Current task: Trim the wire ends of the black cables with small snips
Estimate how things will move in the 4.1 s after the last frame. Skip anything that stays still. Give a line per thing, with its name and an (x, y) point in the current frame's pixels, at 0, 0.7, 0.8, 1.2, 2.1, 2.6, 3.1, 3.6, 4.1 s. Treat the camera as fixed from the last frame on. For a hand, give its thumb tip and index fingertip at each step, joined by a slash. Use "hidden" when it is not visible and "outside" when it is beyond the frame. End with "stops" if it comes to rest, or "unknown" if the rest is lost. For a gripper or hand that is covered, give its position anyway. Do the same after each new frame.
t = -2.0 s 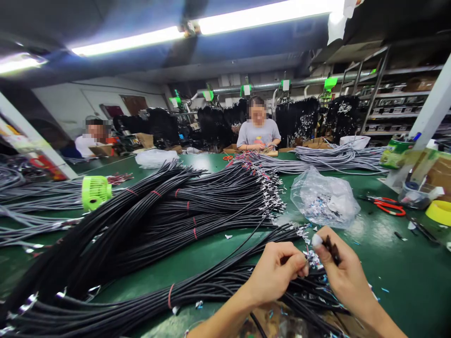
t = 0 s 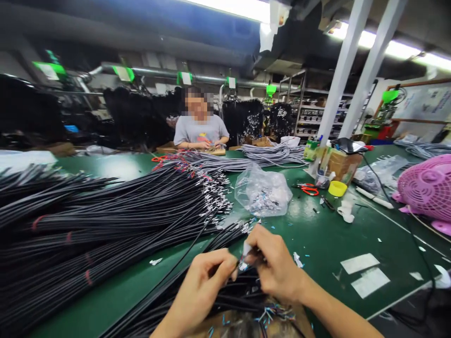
small black snips: (255, 255) (262, 245) (258, 245) (265, 250) (259, 246) (270, 240) (265, 248) (273, 242) (264, 239)
left hand: (244, 252)/(236, 283) (239, 250)/(236, 280) (240, 252)/(238, 274) (240, 249)/(238, 274) (240, 256)/(236, 264) (238, 257)/(236, 265) (239, 256)/(238, 265) (235, 248)/(234, 280) (235, 253)/(229, 285)
right hand: (252, 261)/(258, 260) (242, 252)/(245, 260) (241, 252)/(245, 258) (245, 249)/(250, 256) (240, 252)/(244, 256) (252, 239)/(255, 246) (244, 249)/(250, 262) (257, 239)/(254, 238) (240, 253)/(250, 269)

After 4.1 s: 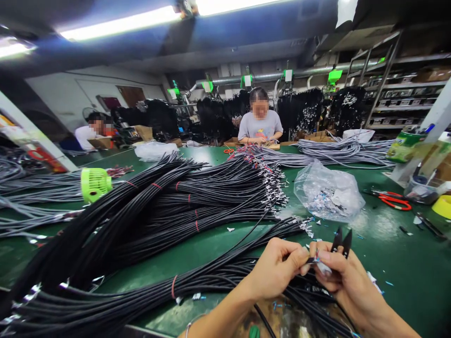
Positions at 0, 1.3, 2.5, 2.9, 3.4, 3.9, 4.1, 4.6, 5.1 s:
small black snips: (341, 246) (350, 260) (339, 272) (340, 260) (323, 262) (322, 263) (324, 262) (356, 290) (338, 264)
black cable with colored wire ends: (308, 261) (305, 250) (301, 252) (298, 253) (298, 258) (298, 259) (299, 259) (303, 254) (303, 260)
left hand: (313, 249)/(300, 277) (309, 240)/(304, 265) (308, 241)/(303, 263) (301, 240)/(298, 266) (302, 242)/(298, 273) (302, 241)/(297, 273) (303, 243)/(300, 272) (308, 252)/(309, 257) (309, 255)/(310, 264)
right hand: (314, 251)/(321, 270) (320, 249)/(320, 233) (320, 257)/(315, 255) (326, 261)/(317, 243) (324, 265)/(312, 254) (323, 265)/(312, 253) (324, 264)/(316, 254) (329, 266)/(324, 265) (326, 268)/(315, 250)

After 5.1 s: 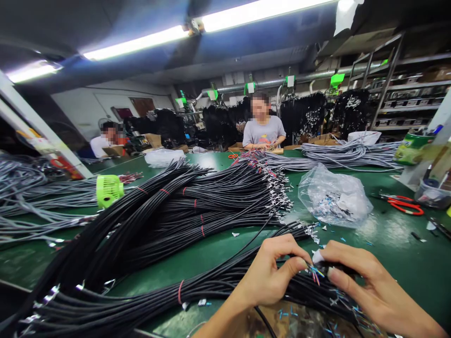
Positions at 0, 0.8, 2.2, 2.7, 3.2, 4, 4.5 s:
small black snips: (343, 270) (339, 270) (352, 272) hidden hidden (353, 275) (356, 279)
black cable with colored wire ends: (307, 266) (308, 266) (311, 256) (309, 256) (308, 255) (312, 256) (311, 257)
left hand: (312, 261)/(315, 270) (312, 258)/(315, 279) (309, 250)/(314, 269) unknown
right hand: (331, 274)/(319, 256) (329, 276)/(320, 259) (328, 262)/(321, 257) unknown

